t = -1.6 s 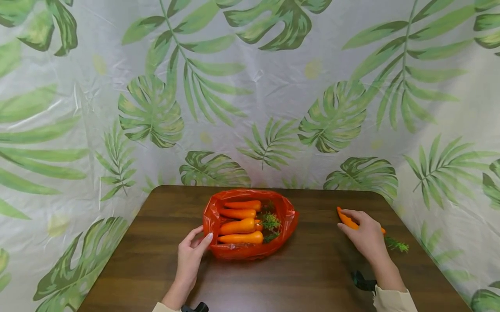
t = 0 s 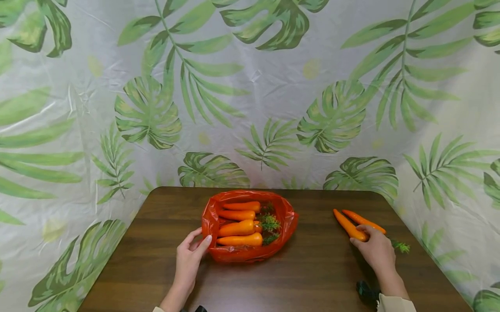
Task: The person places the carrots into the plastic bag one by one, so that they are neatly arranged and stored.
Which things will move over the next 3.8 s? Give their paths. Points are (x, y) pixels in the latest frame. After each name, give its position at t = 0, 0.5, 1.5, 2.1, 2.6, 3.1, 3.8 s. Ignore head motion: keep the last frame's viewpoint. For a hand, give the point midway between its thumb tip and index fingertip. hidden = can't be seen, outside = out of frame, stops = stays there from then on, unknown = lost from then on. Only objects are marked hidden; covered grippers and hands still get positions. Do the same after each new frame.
orange carrot with green top: (351, 227) (349, 228) (349, 227) (347, 224) (337, 218) (328, 209) (308, 201)
right hand: (355, 232) (354, 234) (354, 231) (351, 228) (343, 222) (335, 213) (317, 205)

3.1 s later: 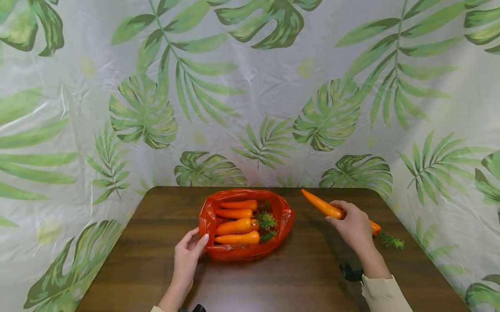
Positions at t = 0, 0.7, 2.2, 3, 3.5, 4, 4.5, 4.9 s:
orange carrot with green top: (324, 206) (305, 198) (261, 204) (243, 207) (237, 209) (234, 213) (233, 216) (230, 216)
right hand: (331, 210) (313, 203) (273, 206) (254, 207) (248, 208) (243, 210) (241, 210) (247, 206)

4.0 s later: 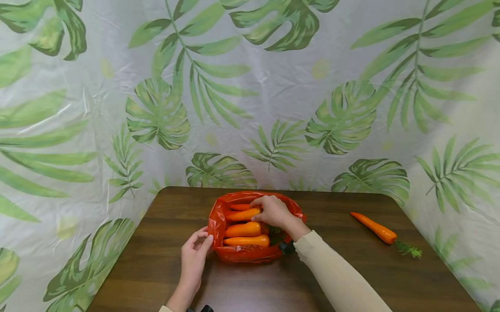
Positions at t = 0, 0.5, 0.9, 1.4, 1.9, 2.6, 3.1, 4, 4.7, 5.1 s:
right hand: (253, 212) (251, 213) (257, 208) (282, 200) (306, 202) (339, 209) (361, 219) (385, 230) (383, 235) (381, 237)

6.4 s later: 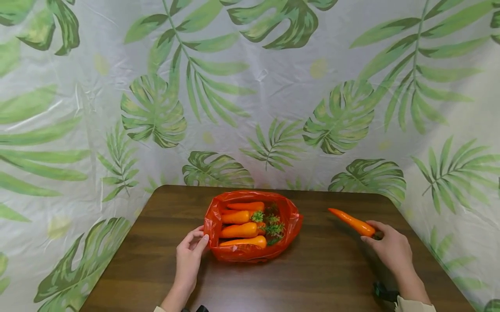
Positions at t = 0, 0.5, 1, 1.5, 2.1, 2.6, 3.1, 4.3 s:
orange carrot with green top: (353, 223) (348, 218) (341, 215) (331, 210) (311, 206) (296, 208) (269, 210) (245, 218)
right hand: (365, 229) (359, 223) (354, 218) (346, 213) (328, 208) (312, 209) (289, 212) (264, 218)

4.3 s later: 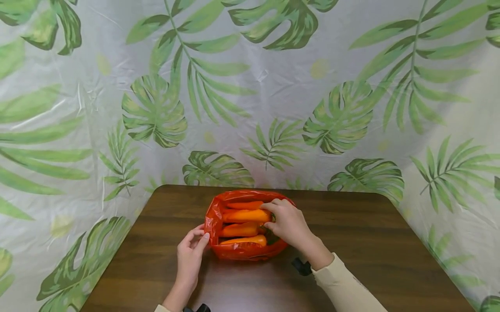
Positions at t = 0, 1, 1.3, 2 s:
orange carrot with green top: (248, 216) (240, 219) stops
right hand: (265, 217) (252, 217) stops

